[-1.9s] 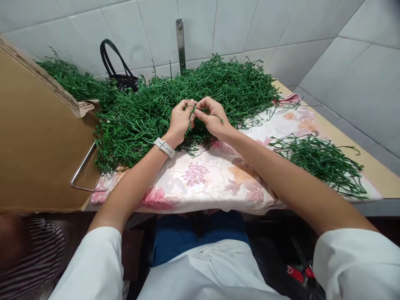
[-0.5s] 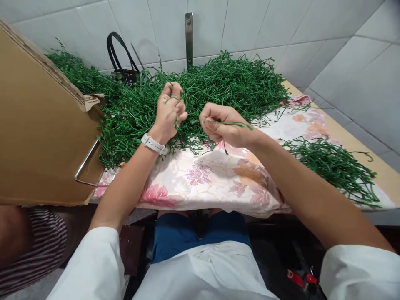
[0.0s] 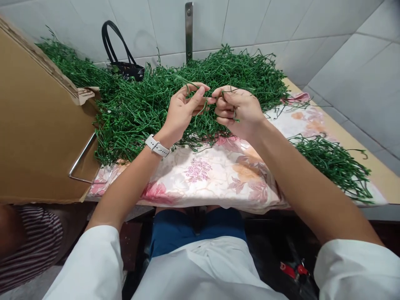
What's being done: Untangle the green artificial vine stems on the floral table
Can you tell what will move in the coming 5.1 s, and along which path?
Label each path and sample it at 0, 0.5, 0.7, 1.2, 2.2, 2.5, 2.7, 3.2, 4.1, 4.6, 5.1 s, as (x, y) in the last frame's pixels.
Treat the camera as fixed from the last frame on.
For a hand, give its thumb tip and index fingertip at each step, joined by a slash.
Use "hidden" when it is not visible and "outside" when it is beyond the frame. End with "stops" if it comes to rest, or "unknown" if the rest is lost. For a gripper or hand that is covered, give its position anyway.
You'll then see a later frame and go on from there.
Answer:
green artificial vine sprig: (224, 102) (228, 101) (226, 103) (228, 102) (231, 101) (237, 104) (223, 111) (220, 119) (233, 102) (214, 147) hidden
thin green artificial vine stem: (191, 86) (190, 88) (187, 87) (188, 87) (177, 87) (184, 86) (185, 86) (190, 99) (177, 86) (161, 87) (188, 88)
left hand: (205, 86)/(205, 91) (205, 87)/(204, 91) (201, 84)/(201, 88) (201, 86)/(200, 91) (190, 75)/(183, 86) (208, 88)/(201, 95) (208, 88)/(202, 95) (201, 92)/(199, 99) (201, 80)/(195, 90) (187, 77)/(181, 92) (212, 90)/(202, 99)
right hand: (216, 83)/(218, 96) (203, 104)/(218, 102) (199, 121)/(216, 104) (204, 100)/(216, 102) (213, 90)/(220, 101) (220, 85)/(213, 105) (205, 98)/(211, 112) (202, 113)/(210, 115) (210, 94)/(218, 104) (188, 137)/(198, 140) unknown

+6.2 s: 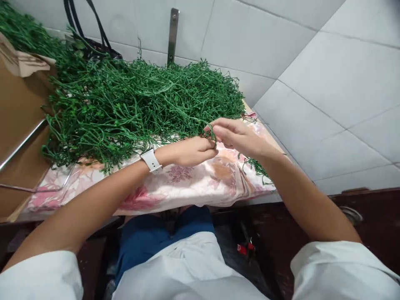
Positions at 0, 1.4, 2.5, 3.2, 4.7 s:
green artificial vine sprig: (211, 135) (326, 85) (268, 131) hidden hidden
thin green artificial vine stem: hidden (140, 83) (157, 84) (158, 86) (175, 93)
left hand: (218, 153)/(204, 157) (152, 73)/(154, 85) (172, 81)/(172, 88) (173, 81)/(172, 90) (180, 90)/(183, 95)
right hand: (212, 127)/(212, 137) (329, 93)/(348, 110) (262, 132)/(269, 134) unknown

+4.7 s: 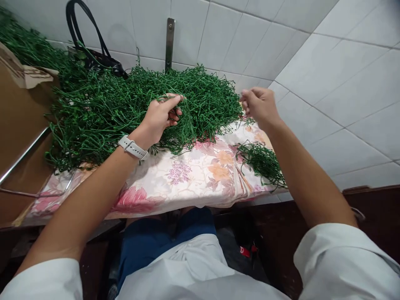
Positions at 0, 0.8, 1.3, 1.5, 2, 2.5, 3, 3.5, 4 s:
tangled bunch of green vine stems: hidden (211, 92) (242, 79) (248, 81) (262, 77) (199, 108) (192, 128) (190, 137) (194, 143)
left hand: (175, 95)/(178, 100) (199, 136)/(194, 108) (184, 126)/(196, 108) (192, 120)/(194, 110) (194, 124)/(193, 121) (207, 109)/(199, 120) (203, 109)/(192, 108) (208, 124)/(196, 125) (214, 123)/(201, 124)

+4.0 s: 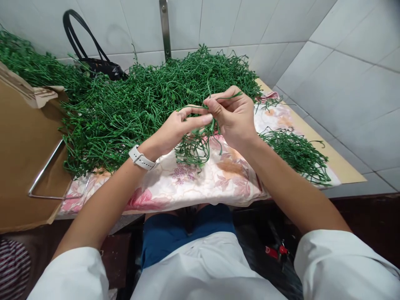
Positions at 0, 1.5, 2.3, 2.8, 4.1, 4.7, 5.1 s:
tangled bunch of green vine stems: (196, 140) (190, 144) (191, 139) (188, 135) (186, 147) (187, 147) (192, 145)
green vine sprig with buds: (224, 98) (221, 107) (219, 109) (226, 106) (251, 76) (225, 103) (222, 113)
left hand: (214, 115)/(202, 117) (209, 128)/(197, 139) (211, 135)/(201, 108) (205, 118)/(196, 103) (209, 109)/(195, 125) (210, 112)/(195, 125) (214, 118)/(200, 121)
right hand: (204, 100)/(218, 104) (200, 110)/(205, 115) (198, 117)/(206, 117) (201, 115)/(213, 116) (237, 81)/(237, 97) (215, 95)/(209, 105) (201, 114)/(199, 112)

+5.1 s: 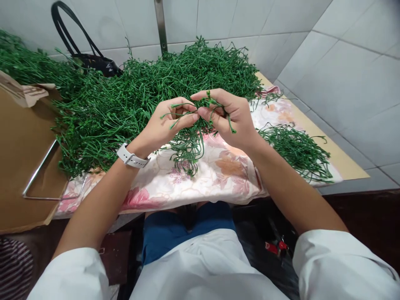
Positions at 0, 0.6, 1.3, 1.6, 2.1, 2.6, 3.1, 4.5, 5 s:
tangled bunch of green vine stems: (187, 143) (184, 141) (185, 143) (193, 132) (196, 137) (199, 141) (207, 142) (214, 145) (211, 145)
green vine sprig with buds: (217, 108) (219, 108) (229, 95) (248, 76) (238, 89) (248, 81) (227, 102) (318, 120) (297, 140)
left hand: (209, 115)/(195, 117) (203, 118)/(195, 118) (207, 106)/(191, 112) (200, 102)/(185, 113) (187, 89)/(180, 105) (183, 89)/(176, 103) (196, 104)/(191, 114) (212, 151)/(213, 135) (204, 143)/(205, 142)
right hand: (195, 110)/(194, 108) (192, 117)/(199, 116) (210, 95)/(217, 105) (224, 81)/(233, 94) (217, 82)/(223, 95) (226, 72)/(215, 88) (199, 102)/(203, 105) (285, 137)/(319, 122) (291, 141)/(287, 121)

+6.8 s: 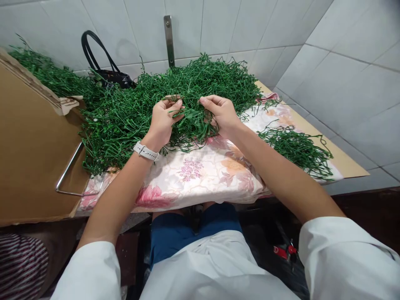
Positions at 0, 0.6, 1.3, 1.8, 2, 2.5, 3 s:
tangled bunch of green vine stems: (191, 121) (180, 111) (204, 121) (195, 122) (198, 125) (193, 127) (202, 121)
left hand: (181, 101)/(179, 100) (161, 90)/(160, 92) (210, 121)/(208, 108) (187, 86)/(184, 103) (197, 94)/(192, 108) (190, 90)/(186, 107) (204, 103)/(191, 116)
right hand: (199, 100)/(200, 105) (205, 91)/(211, 101) (207, 91)/(213, 100) (204, 92)/(212, 102) (205, 98)/(202, 103) (197, 119)/(191, 113) (201, 87)/(208, 110)

